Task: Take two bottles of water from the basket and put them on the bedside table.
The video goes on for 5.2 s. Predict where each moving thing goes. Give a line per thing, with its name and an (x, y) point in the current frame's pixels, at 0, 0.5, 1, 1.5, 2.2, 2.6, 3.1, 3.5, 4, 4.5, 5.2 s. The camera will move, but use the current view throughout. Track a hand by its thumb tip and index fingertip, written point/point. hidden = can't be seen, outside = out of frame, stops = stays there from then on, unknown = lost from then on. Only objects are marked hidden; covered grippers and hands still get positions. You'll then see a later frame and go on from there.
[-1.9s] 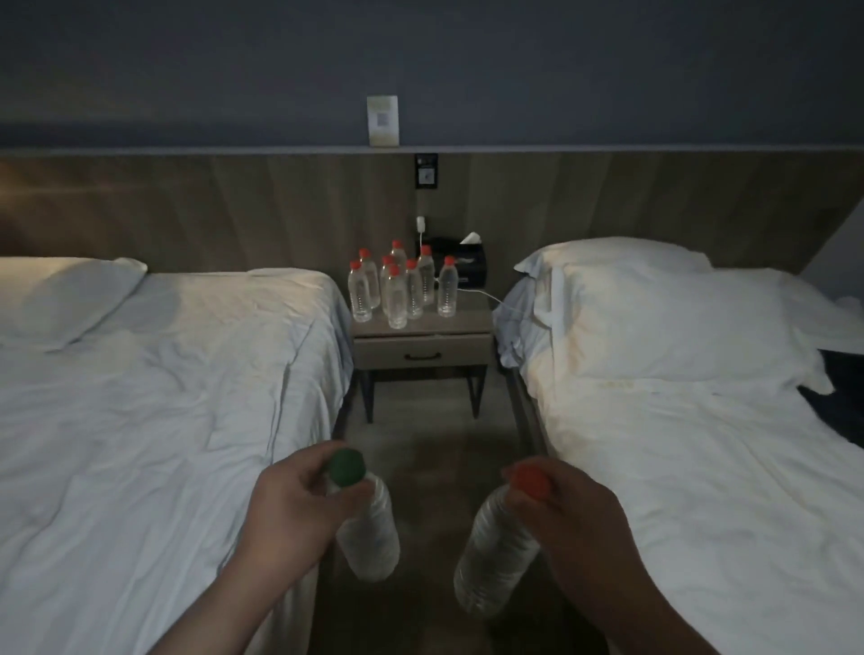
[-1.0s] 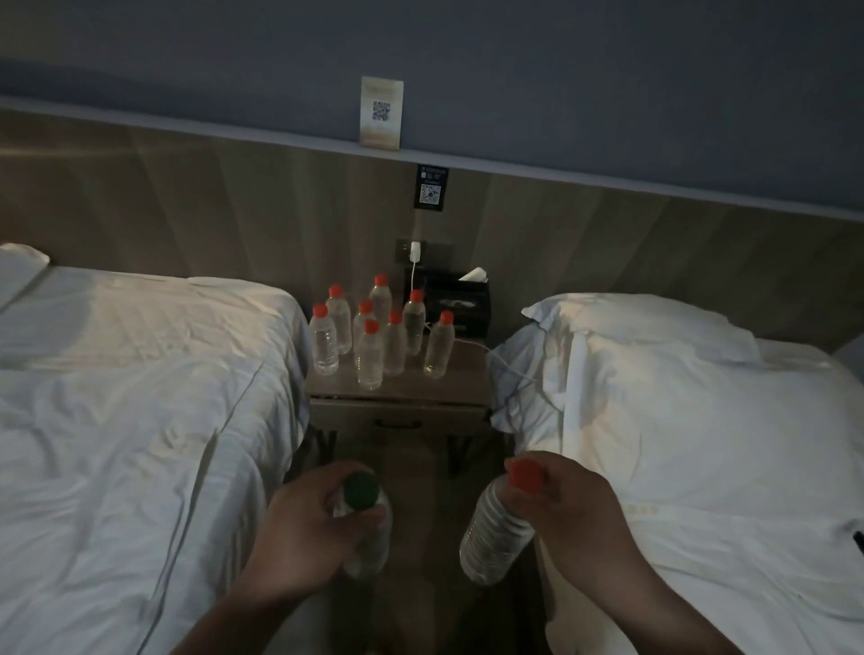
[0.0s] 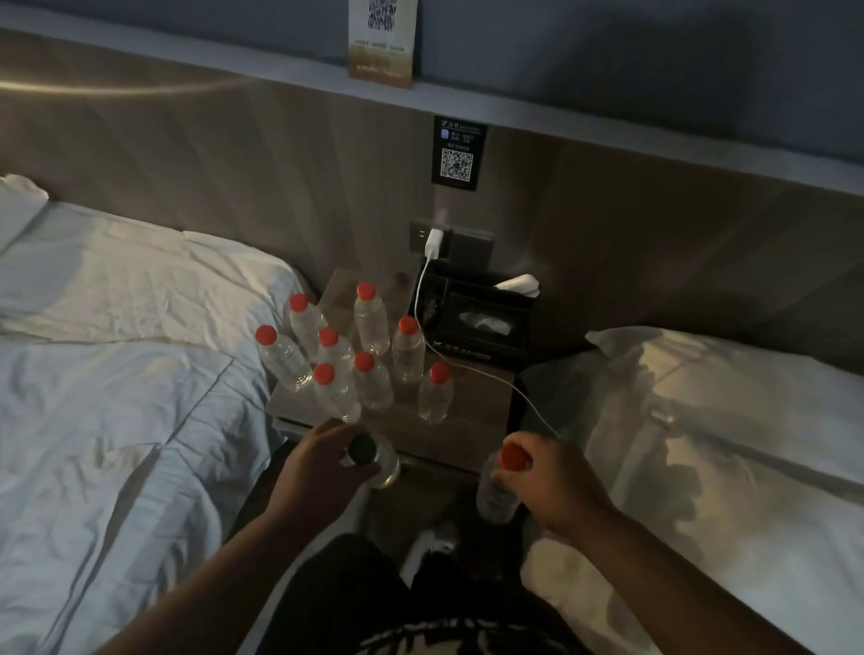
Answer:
green-capped water bottle: (374, 459) (398, 419) (407, 409) (407, 397) (400, 406) (400, 406) hidden hidden hidden hidden hidden
red-capped water bottle: (501, 483) (497, 407) (492, 402) (478, 363) hidden hidden (365, 448) hidden hidden hidden hidden
left hand: (381, 470)/(378, 435) (405, 428)/(401, 405) (410, 413)/(406, 391) (411, 399)/(409, 368) (368, 363)/(371, 359) (273, 360)/(292, 365) outside unknown
right hand: (493, 472)/(499, 441) (488, 416)/(498, 399) (493, 403)/(501, 391) (479, 368)/(486, 346) (458, 344)/(458, 331) (429, 340)/(426, 325) (186, 477)/(166, 470) outside outside outside unknown

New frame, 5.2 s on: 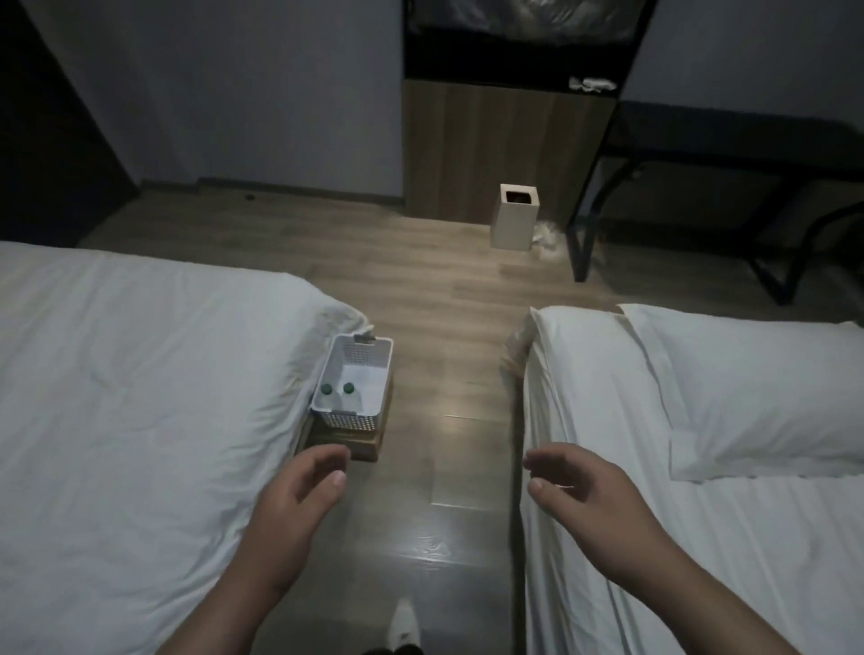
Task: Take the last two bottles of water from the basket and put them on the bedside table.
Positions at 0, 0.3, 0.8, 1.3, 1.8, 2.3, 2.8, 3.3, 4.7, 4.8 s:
green-capped water bottle: (329, 400) (329, 400) (329, 400) (329, 400) (329, 400) (329, 400) (329, 400) (329, 400) (329, 369) (331, 356)
green-capped water bottle: (351, 400) (351, 400) (351, 400) (351, 400) (351, 400) (351, 400) (351, 400) (351, 400) (353, 387) (358, 377)
left hand: (342, 477)/(352, 453) (377, 353)/(386, 337) (432, 278)/(429, 272) (422, 235)/(412, 232) (371, 204)/(362, 203) (361, 198)/(349, 210) (378, 238)/(374, 243) (429, 313)/(430, 303) (352, 371)/(345, 383) (355, 362)/(346, 375)
right hand: (529, 484)/(522, 461) (530, 404)/(523, 386) (535, 309)/(529, 299) (490, 240)/(484, 232) (450, 209)/(443, 202) (373, 167)/(364, 165) (380, 202)/(374, 204) (396, 252)/(390, 258) (333, 368)/(325, 367) (335, 356)/(324, 355)

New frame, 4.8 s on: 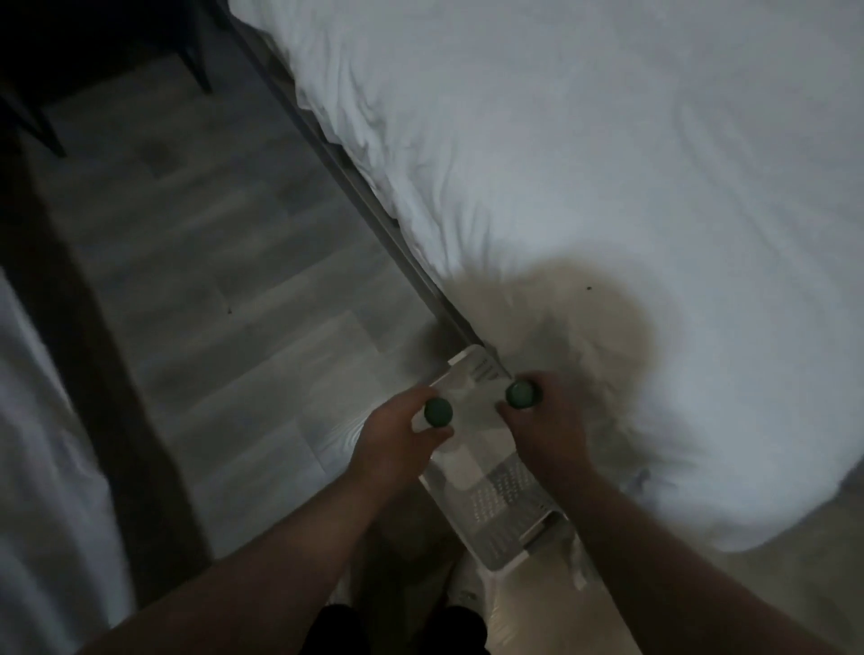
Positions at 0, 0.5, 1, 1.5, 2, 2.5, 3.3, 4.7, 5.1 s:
green-capped water bottle: (514, 408) hidden hidden hidden hidden outside outside outside hidden
green-capped water bottle: (436, 421) hidden hidden hidden hidden outside outside outside outside

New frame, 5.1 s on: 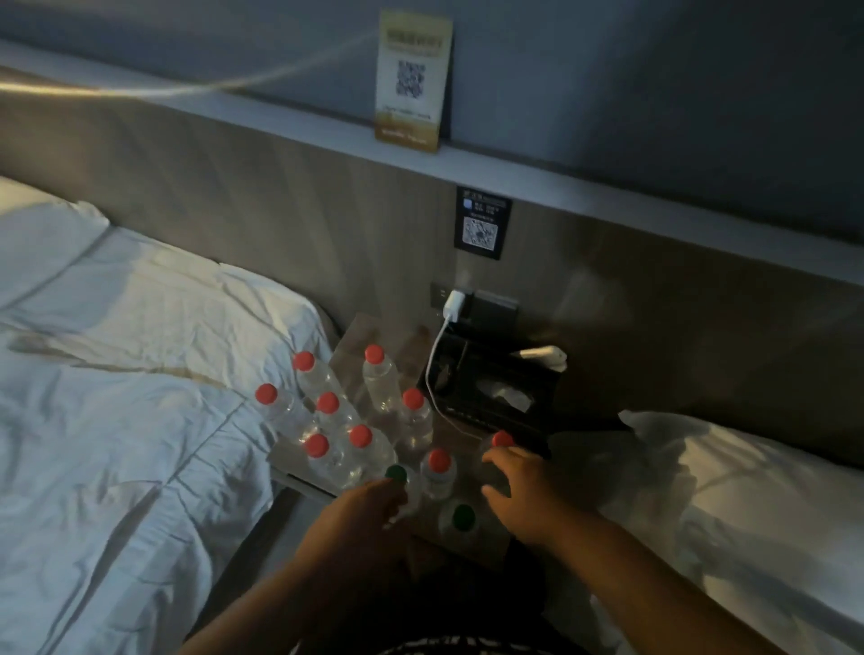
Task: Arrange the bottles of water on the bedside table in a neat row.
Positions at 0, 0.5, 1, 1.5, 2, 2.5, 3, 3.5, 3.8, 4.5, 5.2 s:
red-capped water bottle: (319, 380) (319, 380) (319, 380) (321, 375) (318, 366) (329, 329) (344, 308) (347, 292) (347, 291) (329, 285) (329, 285)
red-capped water bottle: (381, 378) (381, 378) (381, 378) (374, 367) (374, 366) (377, 342) (386, 322) (378, 303) stops
left hand: (416, 517)/(410, 507) (254, 376)/(266, 366) (306, 353)/(319, 344) (315, 368)/(320, 352) (319, 366)/(323, 340) (338, 322)/(333, 310) (356, 320)/(358, 295) (355, 305)/(351, 273) (355, 306)/(350, 275) (338, 313)/(329, 283) (269, 402)/(283, 381)
right hand: (479, 484)/(477, 455) (393, 402)/(400, 382) (368, 357)/(371, 340) (372, 362)/(375, 346) (369, 353)/(372, 338) (369, 319)/(375, 315) (375, 322)/(388, 307) (371, 308)/(383, 291) (366, 306)/(387, 289) (359, 309)/(385, 295) (392, 398)/(410, 377)

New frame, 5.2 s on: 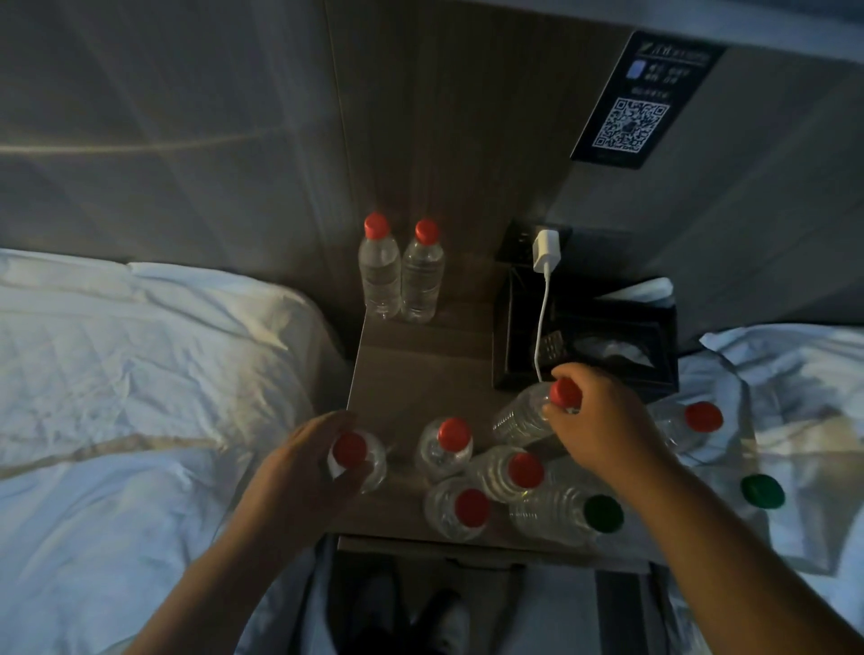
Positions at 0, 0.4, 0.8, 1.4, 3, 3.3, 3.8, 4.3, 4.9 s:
red-capped water bottle: (358, 459) (357, 448) (361, 354) (375, 308) (379, 298) (379, 298) (375, 307) (350, 311) (350, 311)
red-capped water bottle: (532, 412) (525, 408) (477, 334) (459, 295) (461, 276) (455, 279) stops
red-capped water bottle: (444, 448) (444, 448) (444, 448) (444, 448) (444, 448) (444, 448) (444, 448) (444, 448) (437, 429)
left hand: (370, 467)/(365, 423) (371, 451)/(352, 411) (372, 348)/(358, 332) (387, 290)/(375, 274) (407, 295)/(367, 236) (407, 298)/(378, 246) (408, 304)/(389, 266) (425, 447)/(445, 389) (449, 428)/(450, 417)
right hand: (545, 401)/(554, 364) (526, 389)/(537, 372) (478, 312)/(489, 291) (457, 264)/(469, 241) (455, 275)/(482, 259) (460, 283)/(469, 272) (494, 384)/(495, 381) (508, 474)/(511, 470) (503, 455)/(514, 467)

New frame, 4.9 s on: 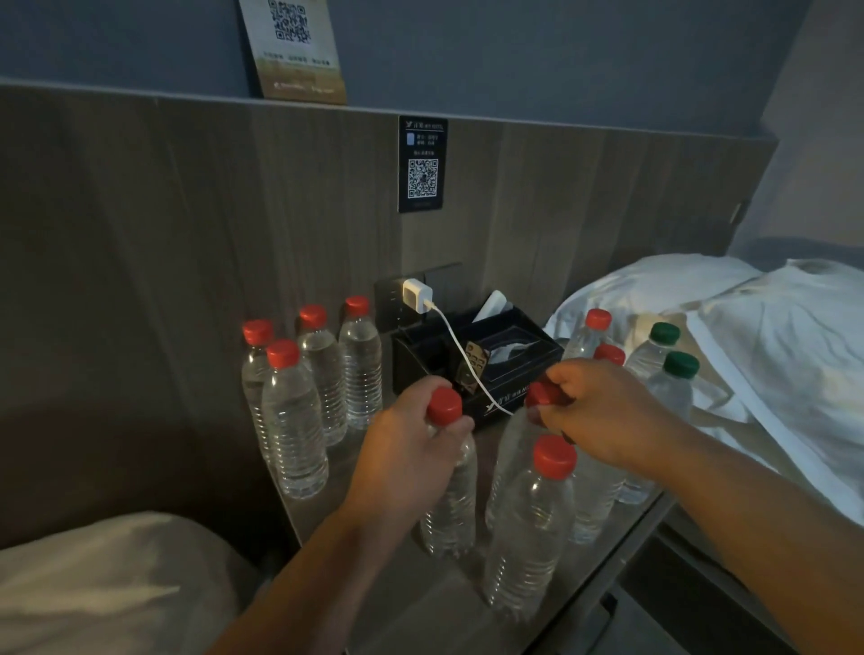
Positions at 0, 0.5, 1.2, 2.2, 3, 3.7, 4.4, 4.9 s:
red-capped water bottle: (447, 475) (332, 461) (335, 451) (317, 442) (314, 438) (314, 439) (321, 461) (321, 461)
red-capped water bottle: (520, 446) (390, 415) (375, 420) (351, 390) (347, 389) (344, 387) (353, 409) (353, 409)
left hand: (470, 417)/(465, 401) (349, 407)/(338, 383) (365, 462)/(320, 388) (359, 489)/(298, 409) (363, 481)/(303, 418) (362, 488)/(295, 422) (407, 554)/(423, 563) (587, 522)/(564, 442)
right hand: (528, 412)/(544, 412) (388, 351)/(395, 357) (359, 383)/(379, 368) (349, 423)/(361, 402) (351, 415)/(364, 399) (356, 415)/(366, 399) (481, 570)/(463, 543) (650, 455)/(660, 417)

